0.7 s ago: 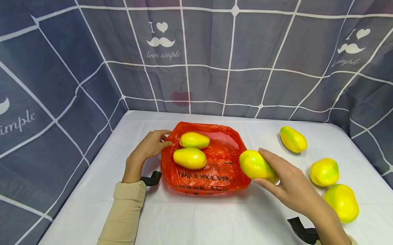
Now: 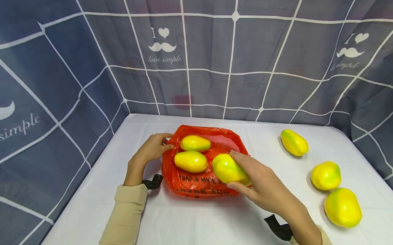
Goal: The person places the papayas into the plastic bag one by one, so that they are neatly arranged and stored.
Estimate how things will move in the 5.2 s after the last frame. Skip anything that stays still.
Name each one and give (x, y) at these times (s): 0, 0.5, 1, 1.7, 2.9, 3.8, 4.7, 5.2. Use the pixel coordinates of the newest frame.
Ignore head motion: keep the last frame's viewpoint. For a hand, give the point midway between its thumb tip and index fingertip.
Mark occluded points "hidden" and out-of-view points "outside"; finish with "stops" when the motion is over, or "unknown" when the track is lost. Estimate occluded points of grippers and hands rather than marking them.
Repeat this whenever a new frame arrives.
yellow-green papaya: (230, 170) (214, 172) (199, 172) (186, 171) (183, 176) (185, 179) stops
right hand: (229, 171) (212, 173) (197, 175) (183, 174) (180, 179) (182, 180) (182, 180) (187, 176)

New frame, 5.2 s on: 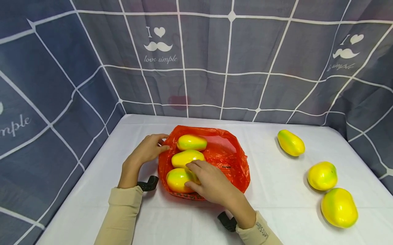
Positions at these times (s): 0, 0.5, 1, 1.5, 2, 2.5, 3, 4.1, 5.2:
right hand: (183, 177) (193, 168) (201, 164) (212, 159) (225, 152) (244, 153) (265, 148) (286, 137) (289, 139)

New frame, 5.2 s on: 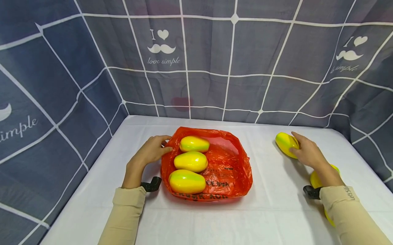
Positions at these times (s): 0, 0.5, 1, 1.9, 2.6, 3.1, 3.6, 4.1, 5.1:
yellow-green papaya: (288, 145) (287, 147) (286, 148) (286, 149) (283, 149) (274, 146) (263, 142) (247, 141) (213, 146)
right hand: (292, 141) (289, 146) (289, 148) (288, 149) (284, 148) (273, 145) (263, 145) (246, 145) (213, 148)

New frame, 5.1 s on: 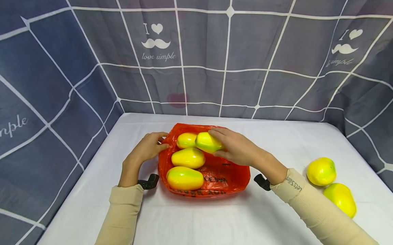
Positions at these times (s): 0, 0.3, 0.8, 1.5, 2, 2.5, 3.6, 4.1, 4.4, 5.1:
yellow-green papaya: (210, 142) (216, 141) (216, 143) stops
right hand: (210, 145) (215, 142) (216, 144) stops

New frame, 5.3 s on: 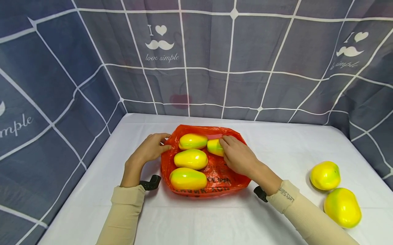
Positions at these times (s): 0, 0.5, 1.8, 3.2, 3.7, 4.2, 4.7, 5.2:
yellow-green papaya: (343, 208) (343, 208) (343, 208) (343, 208) (342, 207) (342, 207) (335, 206) (330, 204)
right hand: (221, 147) (226, 154) (264, 173) (333, 187) (343, 193) (342, 201) (334, 203) (326, 202)

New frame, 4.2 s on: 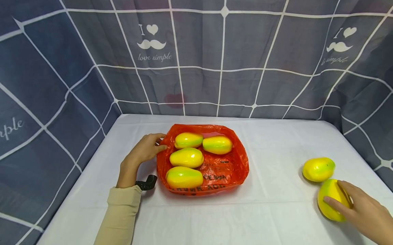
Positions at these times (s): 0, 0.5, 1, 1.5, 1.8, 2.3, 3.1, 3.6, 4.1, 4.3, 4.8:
yellow-green papaya: (334, 200) (328, 199) (322, 197) (321, 199) (321, 199) (320, 200) (317, 200) (306, 190) (287, 178) (283, 173) (269, 166)
right hand: (335, 194) (327, 196) (320, 196) (319, 198) (318, 199) (318, 199) (317, 200) (307, 190) (286, 179) (281, 175) (266, 167)

